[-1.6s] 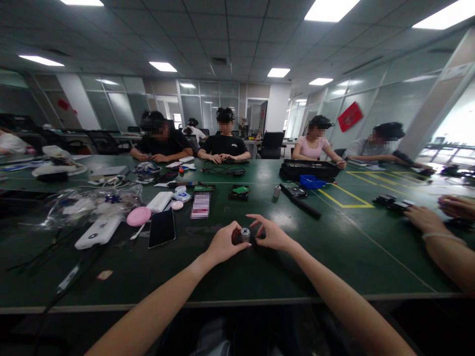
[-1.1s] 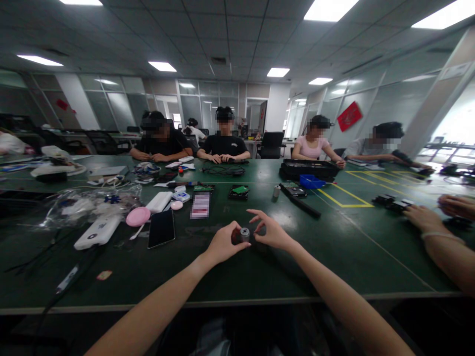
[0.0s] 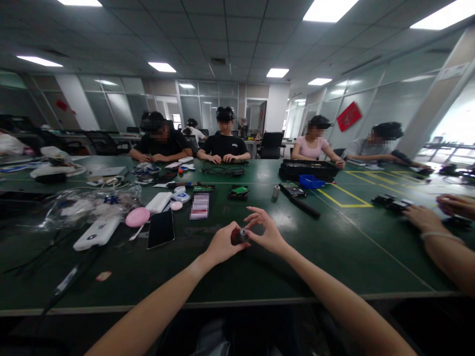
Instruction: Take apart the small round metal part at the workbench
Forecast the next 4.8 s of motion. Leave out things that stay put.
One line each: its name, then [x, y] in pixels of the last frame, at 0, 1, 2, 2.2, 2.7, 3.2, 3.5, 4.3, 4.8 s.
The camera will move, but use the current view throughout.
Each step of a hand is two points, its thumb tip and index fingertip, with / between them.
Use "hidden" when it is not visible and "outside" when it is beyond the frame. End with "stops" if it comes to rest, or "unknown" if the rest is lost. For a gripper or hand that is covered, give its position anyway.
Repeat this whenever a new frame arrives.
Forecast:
right hand: [248, 232]/[249, 209] [248, 233]/[248, 209] [246, 234]/[248, 209] [246, 233]/[248, 209] [249, 228]/[254, 206] [257, 235]/[250, 219] [258, 236]/[249, 221] [248, 229]/[245, 221] [246, 232]/[242, 228]

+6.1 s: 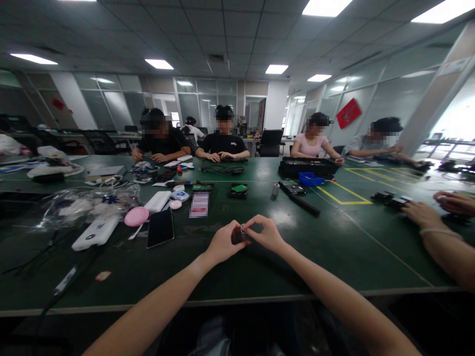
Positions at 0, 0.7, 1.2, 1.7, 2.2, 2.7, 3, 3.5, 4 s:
right hand: [246, 229]/[244, 229] [244, 228]/[245, 225] [246, 229]/[244, 229] [246, 228]/[247, 219] [256, 232]/[253, 227] [259, 235]/[254, 231] [260, 236]/[252, 231] [256, 223]/[249, 217] [249, 227]/[243, 221]

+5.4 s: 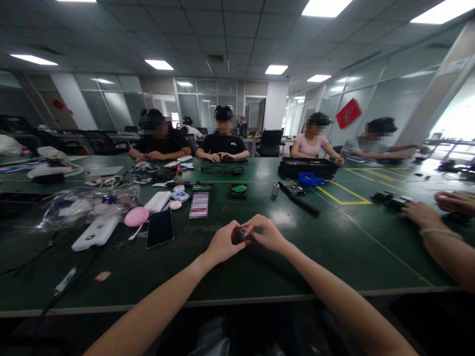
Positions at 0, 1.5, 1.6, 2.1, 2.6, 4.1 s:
right hand: [250, 231]/[246, 236] [260, 232]/[256, 231] [256, 229]/[253, 224] [248, 226]/[246, 222] [247, 228]/[246, 227] [248, 230]/[246, 233]

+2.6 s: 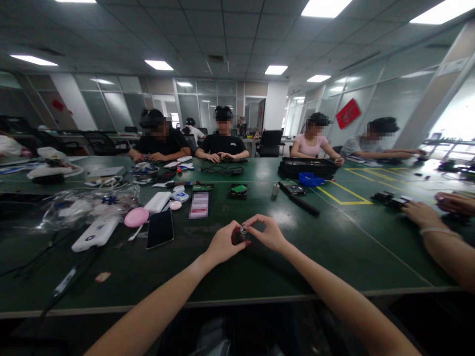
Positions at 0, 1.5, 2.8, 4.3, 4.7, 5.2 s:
right hand: [248, 228]/[246, 227] [248, 230]/[246, 233] [257, 232]/[255, 230] [247, 227]/[246, 228] stops

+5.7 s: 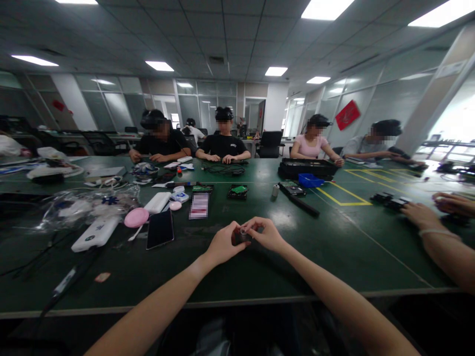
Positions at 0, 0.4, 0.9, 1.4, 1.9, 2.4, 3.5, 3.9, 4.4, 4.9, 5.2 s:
right hand: [247, 229]/[245, 231] [254, 219]/[257, 222] [253, 238]/[252, 235] [254, 234]/[253, 233] [247, 233]/[248, 234] [248, 230]/[249, 233] [250, 231]/[249, 235] [246, 229]/[251, 235] [245, 231]/[249, 237] [253, 224]/[258, 229] [254, 236]/[254, 236]

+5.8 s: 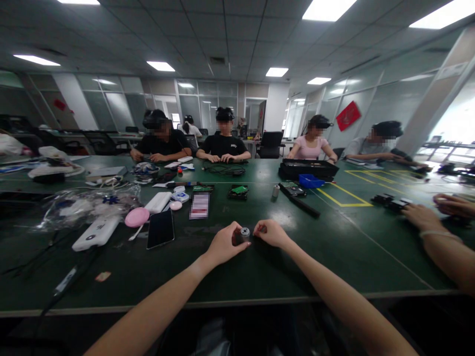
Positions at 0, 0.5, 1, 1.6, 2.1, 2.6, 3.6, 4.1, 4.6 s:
right hand: [258, 234]/[254, 235] [251, 227]/[249, 230] [250, 231]/[246, 233] [249, 231]/[245, 232] [247, 231]/[244, 232] [249, 225]/[247, 224] [256, 231]/[253, 231] [251, 225]/[249, 225] [249, 228]/[248, 230]

